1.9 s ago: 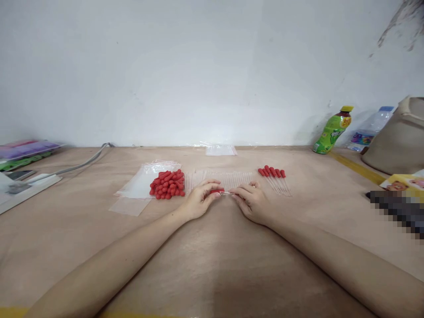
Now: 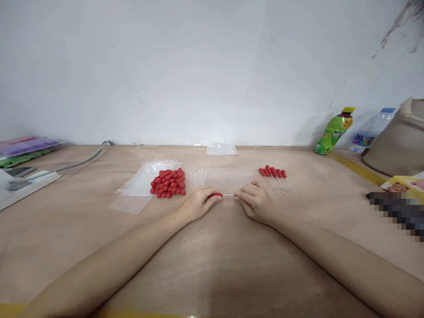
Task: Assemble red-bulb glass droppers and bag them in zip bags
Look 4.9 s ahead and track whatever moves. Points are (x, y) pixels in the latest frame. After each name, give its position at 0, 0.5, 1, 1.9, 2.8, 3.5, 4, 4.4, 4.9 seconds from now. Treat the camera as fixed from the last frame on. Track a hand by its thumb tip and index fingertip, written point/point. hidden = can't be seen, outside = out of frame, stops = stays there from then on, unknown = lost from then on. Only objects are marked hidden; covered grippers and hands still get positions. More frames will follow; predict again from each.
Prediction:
red rubber bulb: (217, 195) (218, 200) (218, 199) (283, 171) hidden hidden hidden hidden hidden
clear glass dropper tube: hidden hidden hidden hidden hidden (236, 180) (236, 181) (235, 186) (232, 191)
left hand: (221, 197)/(223, 197) (223, 202)/(227, 200) (223, 202)/(226, 199) (219, 199)/(223, 191) (221, 199)/(223, 194) (178, 163)/(175, 165) (170, 170)/(164, 174) (217, 187)/(217, 187) (221, 193)/(225, 193)
right hand: (239, 196)/(235, 199) (234, 199)/(233, 205) (231, 198)/(234, 208) (283, 176)/(286, 178) (256, 180)/(261, 187) (242, 185)/(238, 183) (244, 186)/(237, 183) (240, 188)/(236, 187) (236, 191)/(233, 191)

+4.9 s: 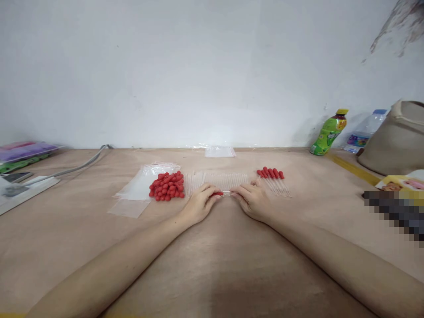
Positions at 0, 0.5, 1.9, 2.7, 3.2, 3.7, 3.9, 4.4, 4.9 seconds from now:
red rubber bulb: (219, 193) (219, 201) (216, 203) (267, 165) hidden hidden hidden hidden hidden
clear glass dropper tube: (230, 193) (230, 200) (228, 202) (275, 175) hidden hidden hidden hidden hidden
clear glass dropper tube: hidden hidden hidden hidden hidden hidden (256, 177) (235, 185) (234, 186)
left hand: (220, 196)/(224, 195) (221, 200)/(226, 202) (222, 205)/(224, 203) (218, 200)/(221, 190) (218, 200)/(221, 193) (218, 200)/(221, 195) (218, 199)/(220, 194) (176, 170)/(175, 168) (172, 176)/(165, 181)
right hand: (234, 193)/(231, 193) (233, 199)/(230, 200) (232, 201)/(232, 206) (271, 172)/(275, 180) (262, 176)/(271, 184) unknown

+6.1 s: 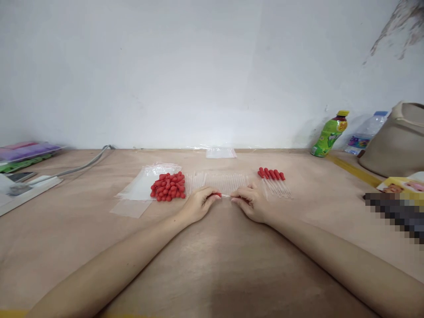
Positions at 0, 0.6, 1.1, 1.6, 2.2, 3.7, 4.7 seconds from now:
red rubber bulb: (217, 193) (216, 195) (217, 199) (218, 202) (221, 192) (275, 172) (251, 175)
left hand: (219, 196)/(222, 196) (221, 198)/(223, 196) (222, 202)/(223, 201) (223, 205)/(225, 204) (222, 201)/(222, 190) (218, 199)/(220, 197) (218, 200)/(221, 198)
right hand: (234, 199)/(232, 200) (240, 196)/(235, 195) (239, 199)/(237, 203) (236, 200)/(241, 209) (239, 192)/(240, 195) (250, 184)/(254, 188) (260, 181)/(265, 186)

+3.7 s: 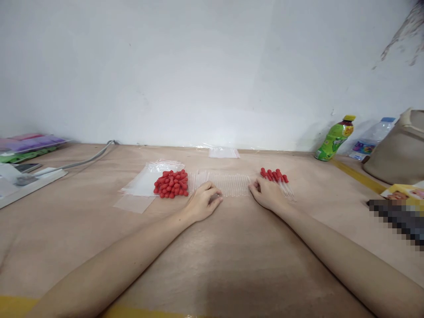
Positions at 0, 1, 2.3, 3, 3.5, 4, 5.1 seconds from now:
red rubber bulb: (278, 174) (254, 176) hidden hidden hidden hidden hidden
clear glass dropper tube: hidden hidden hidden (238, 188) (236, 188) (238, 190) (232, 202)
left hand: (221, 198)/(223, 196) (221, 199)/(223, 197) (221, 198)/(223, 197) (187, 168)/(182, 167) (188, 165)/(181, 167) (220, 193)/(216, 188) (225, 205)/(227, 206)
right hand: (253, 185)/(256, 189) (263, 182)/(268, 187) (261, 181)/(266, 185) (243, 191)/(236, 189) (242, 192)/(236, 189) (242, 193)/(238, 192) (236, 203)/(228, 202)

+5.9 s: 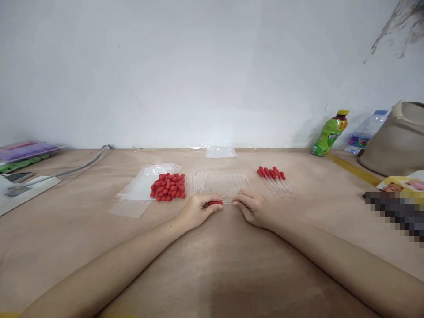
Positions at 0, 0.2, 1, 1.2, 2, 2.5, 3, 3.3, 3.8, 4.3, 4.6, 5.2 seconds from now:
red rubber bulb: (216, 202) (217, 204) (218, 206) (229, 183) (267, 167) hidden hidden hidden hidden hidden hidden hidden
clear glass dropper tube: (229, 202) (229, 204) (229, 205) (242, 186) hidden hidden hidden hidden hidden hidden hidden hidden
clear glass dropper tube: hidden hidden hidden hidden hidden hidden (239, 181) (239, 182) (239, 182) (232, 188) (229, 190) (229, 198)
left hand: (222, 206)/(225, 203) (222, 208)/(227, 205) (224, 209)/(228, 204) (219, 202)/(221, 187) (218, 204)/(222, 197) (218, 204)/(222, 198) (195, 181)/(193, 183) (187, 190)/(182, 195) (191, 172)/(190, 176) (220, 196)/(213, 192) (220, 194)/(215, 190) (221, 199)/(223, 199)
right hand: (237, 203)/(232, 205) (235, 204)/(232, 208) (233, 205)/(235, 212) (245, 188)/(246, 195) (263, 176)/(269, 180) (253, 183)/(258, 187) (244, 184)/(246, 186) (244, 184)/(245, 186) (244, 185)/(245, 187) (238, 191)/(233, 190) (236, 194)/(230, 193) (234, 200)/(229, 201)

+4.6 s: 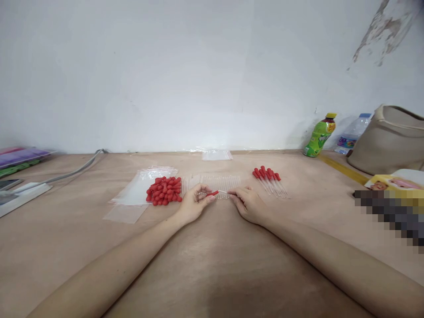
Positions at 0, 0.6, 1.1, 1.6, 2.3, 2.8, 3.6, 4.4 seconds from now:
red rubber bulb: (213, 193) (215, 200) (213, 199) (213, 204) (213, 206) (213, 206) (264, 171) hidden
clear glass dropper tube: (226, 193) (225, 200) (226, 199) (226, 204) (225, 205) (223, 205) hidden hidden
left hand: (216, 197)/(212, 192) (218, 201)/(219, 201) (217, 203)/(219, 200) (219, 207)/(219, 205) (220, 210)/(221, 206) (219, 210)/(221, 205) (217, 206)/(220, 201) (215, 204)/(212, 206)
right hand: (233, 196)/(226, 195) (231, 202)/(226, 203) (234, 200)/(230, 199) (232, 203)/(231, 207) (228, 205)/(228, 211) (227, 206)/(230, 215) (264, 177)/(268, 184) (238, 185)/(239, 182)

